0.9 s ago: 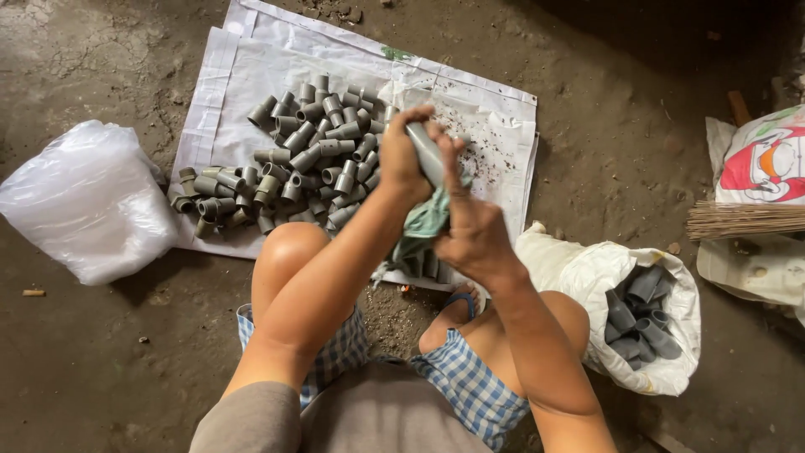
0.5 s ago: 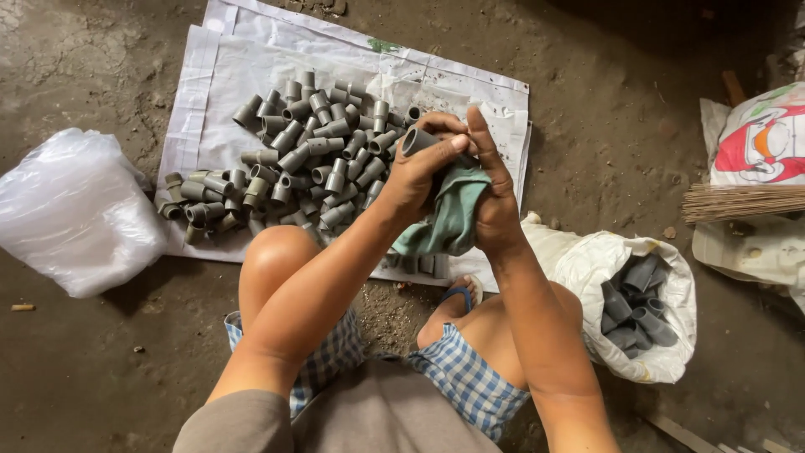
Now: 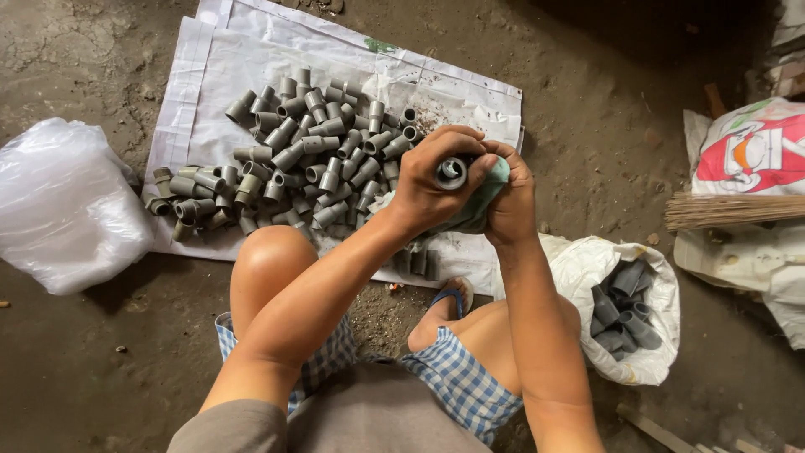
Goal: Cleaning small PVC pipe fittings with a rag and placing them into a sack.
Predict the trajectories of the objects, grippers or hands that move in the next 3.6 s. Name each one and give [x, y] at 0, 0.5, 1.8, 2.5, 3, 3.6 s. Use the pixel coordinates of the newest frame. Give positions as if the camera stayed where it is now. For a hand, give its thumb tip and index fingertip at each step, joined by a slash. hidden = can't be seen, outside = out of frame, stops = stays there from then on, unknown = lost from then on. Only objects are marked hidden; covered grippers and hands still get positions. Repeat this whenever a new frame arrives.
gray PVC pipe fitting: [452, 172] [451, 179] hidden [414, 116] [471, 165] [459, 153]
green rag: [485, 191] [514, 194] [465, 222] [501, 180] [492, 192] [568, 183]
left hand: [495, 160]/[486, 152] [493, 167]/[470, 154] [450, 200]/[487, 166] [379, 92]/[413, 98] [471, 180]/[462, 158] [439, 142]/[457, 159]
right hand: [478, 159]/[481, 147] [569, 165]/[554, 142] [473, 223]/[480, 155] [560, 157]/[532, 116] [501, 163]/[516, 137] [625, 159]/[592, 117]

